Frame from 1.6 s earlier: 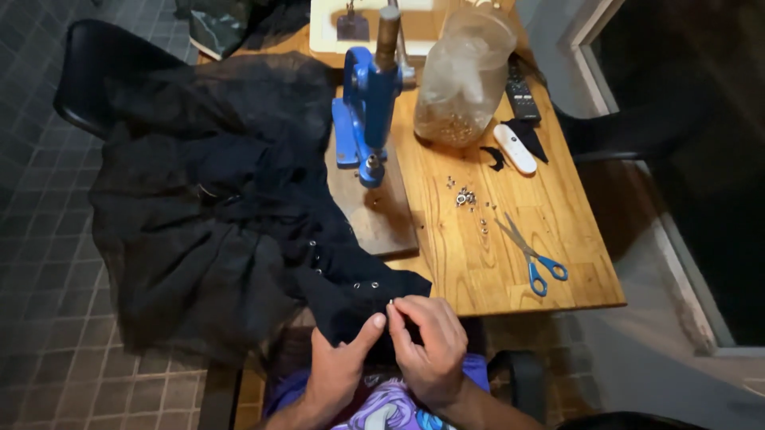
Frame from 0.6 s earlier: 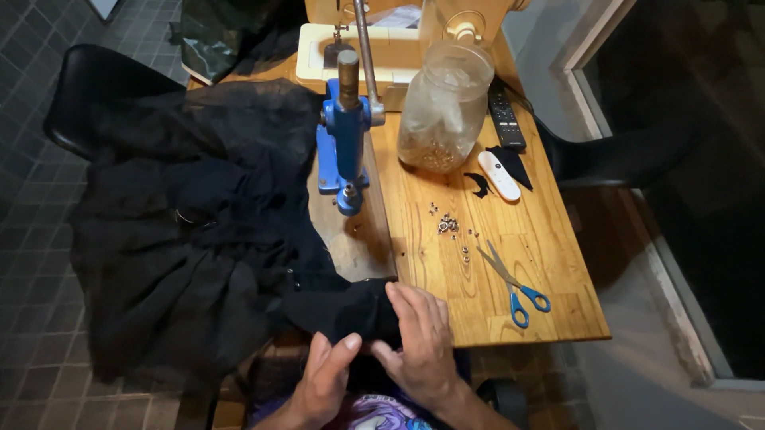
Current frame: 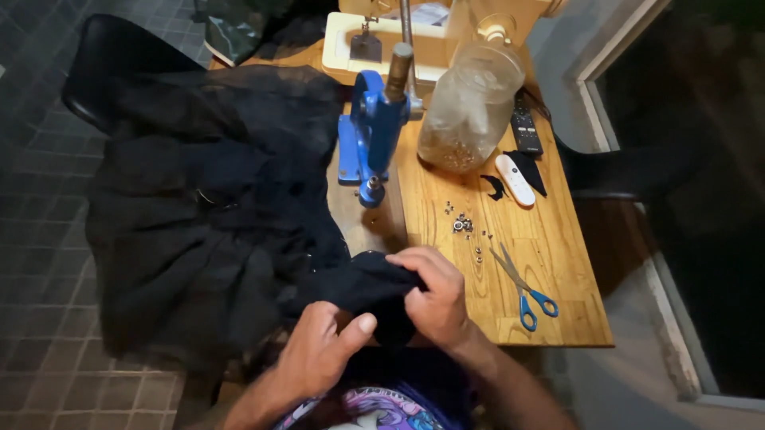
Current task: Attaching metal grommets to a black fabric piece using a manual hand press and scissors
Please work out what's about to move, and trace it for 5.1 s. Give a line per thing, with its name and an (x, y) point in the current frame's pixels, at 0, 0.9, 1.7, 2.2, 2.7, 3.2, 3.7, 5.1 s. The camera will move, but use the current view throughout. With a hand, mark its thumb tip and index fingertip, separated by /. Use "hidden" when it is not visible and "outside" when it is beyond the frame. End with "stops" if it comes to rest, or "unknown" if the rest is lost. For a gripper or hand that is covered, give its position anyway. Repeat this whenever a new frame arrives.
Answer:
black dress with grommets: (227, 215) (224, 209) (216, 213) (224, 218) (228, 215) (221, 205) (216, 204) (227, 205)
left hand: (374, 316)/(383, 314) (376, 185)/(377, 182) (333, 172)/(330, 136) (357, 279)/(366, 265) (368, 170)/(365, 170) (352, 161)/(352, 160) (346, 160)/(346, 158) (374, 186)/(376, 172)
right hand: (415, 286)/(390, 261) (388, 281)/(387, 268) (389, 284)/(388, 270) (385, 283)/(381, 269) (393, 196)/(398, 192) (370, 189)/(383, 180) (365, 188)/(378, 176) (378, 184)/(378, 171)

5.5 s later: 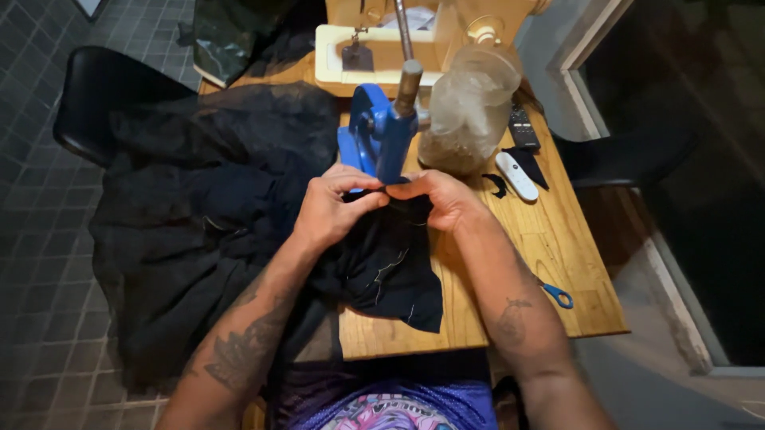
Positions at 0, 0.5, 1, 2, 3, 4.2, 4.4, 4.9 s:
blue hand press with lever: (382, 134) (382, 134) (382, 134) (382, 134) (382, 134) (344, 137) (324, 139) (345, 154)
left hand: (383, 200)/(380, 185) (382, 206)/(381, 184) (384, 210)/(381, 187) (380, 210)/(383, 188) (387, 202)/(383, 197) (379, 209)/(388, 202) stops
right hand: (386, 194)/(389, 188) (386, 195)/(390, 191) (384, 195)/(392, 195) (392, 205)/(392, 205) (400, 211)/(403, 210) outside outside outside

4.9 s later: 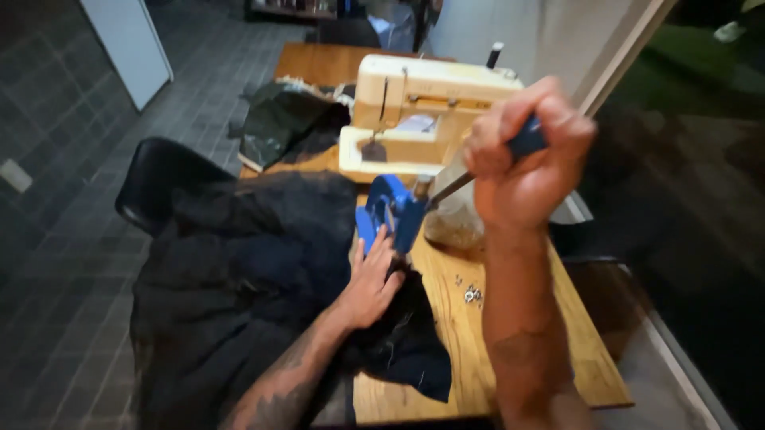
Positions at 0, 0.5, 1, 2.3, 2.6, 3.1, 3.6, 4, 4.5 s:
black dress with grommets: (263, 293) (279, 274) (272, 271) (269, 291) (271, 295) (270, 294) (283, 294) stops
blue hand press with lever: (394, 215) (466, 222) (462, 220) (398, 215) stops
left hand: (399, 274)/(403, 266) (395, 271)/(405, 261) (396, 271)/(405, 265) (407, 271)/(401, 256) (406, 273)/(384, 245) (403, 284)/(385, 263) (404, 325)/(403, 303) (391, 368)/(408, 366) (393, 379)/(400, 374)
right hand: (553, 108)/(512, 130) (545, 179)/(504, 197) (563, 270)/(511, 264) (422, 215)/(417, 207) (400, 260)/(399, 252) (405, 249)/(414, 250) (413, 322)/(424, 319) (431, 415)/(409, 404) (450, 346)/(450, 338)

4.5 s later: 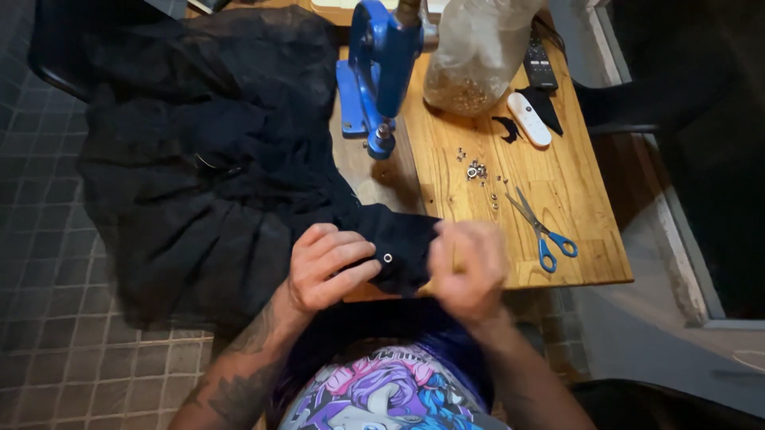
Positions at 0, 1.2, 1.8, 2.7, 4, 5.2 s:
small metal grommet: hidden hidden hidden hidden (499, 198) (420, 218)
left hand: (368, 275)/(378, 267) (392, 261)/(390, 261) (384, 247)/(384, 259) (380, 253)/(380, 263) (376, 238)/(360, 231) (380, 224)/(386, 215)
right hand: (440, 237)/(441, 228) (407, 233)/(397, 238) (403, 249)/(403, 240) (404, 252)/(412, 197) (505, 196)/(504, 192) (423, 218)/(420, 206)

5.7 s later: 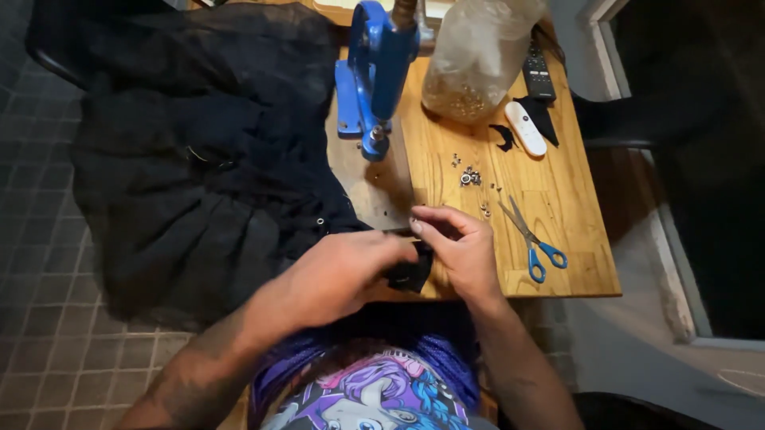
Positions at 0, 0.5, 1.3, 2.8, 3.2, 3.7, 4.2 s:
small metal grommet: (412, 216) (422, 258) (419, 315) (412, 311) (406, 307) (386, 285) (383, 282)
left hand: (392, 290)/(416, 259) (373, 312)/(386, 306) (356, 330)/(356, 328) (351, 267)/(341, 273) (337, 266)/(338, 255) (381, 295)/(340, 234) (378, 295)/(339, 237)
right hand: (413, 226)/(415, 209) (415, 259)/(426, 257) (420, 316)/(421, 316) (412, 316)/(418, 315) (406, 307)/(415, 306) (387, 288)/(385, 289) (387, 290)/(381, 291)

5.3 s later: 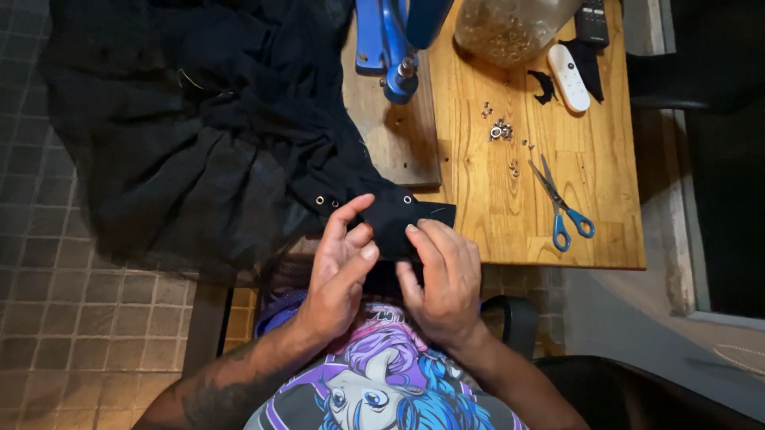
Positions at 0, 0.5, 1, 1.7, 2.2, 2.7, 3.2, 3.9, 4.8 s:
black dress with grommets: (221, 117) (219, 105) (215, 99) (223, 99) (222, 100) (221, 96) (219, 95) (219, 94) (221, 101)
left hand: (374, 249)/(371, 198) (394, 268)/(384, 202) (413, 247)/(410, 199) (395, 57)/(392, 82) (387, 40)/(389, 63) (383, 45)/(384, 64) (412, 69)/(406, 45) (404, 74)/(401, 56) (399, 85)/(410, 60)
right hand: (404, 257)/(410, 230) (441, 240)/(420, 229) (427, 232)/(423, 218) (414, 88)/(420, 89) (404, 63)/(420, 68) (395, 61)/(413, 57) (410, 66)/(411, 55) (411, 68)/(409, 58) (408, 80)/(410, 81)

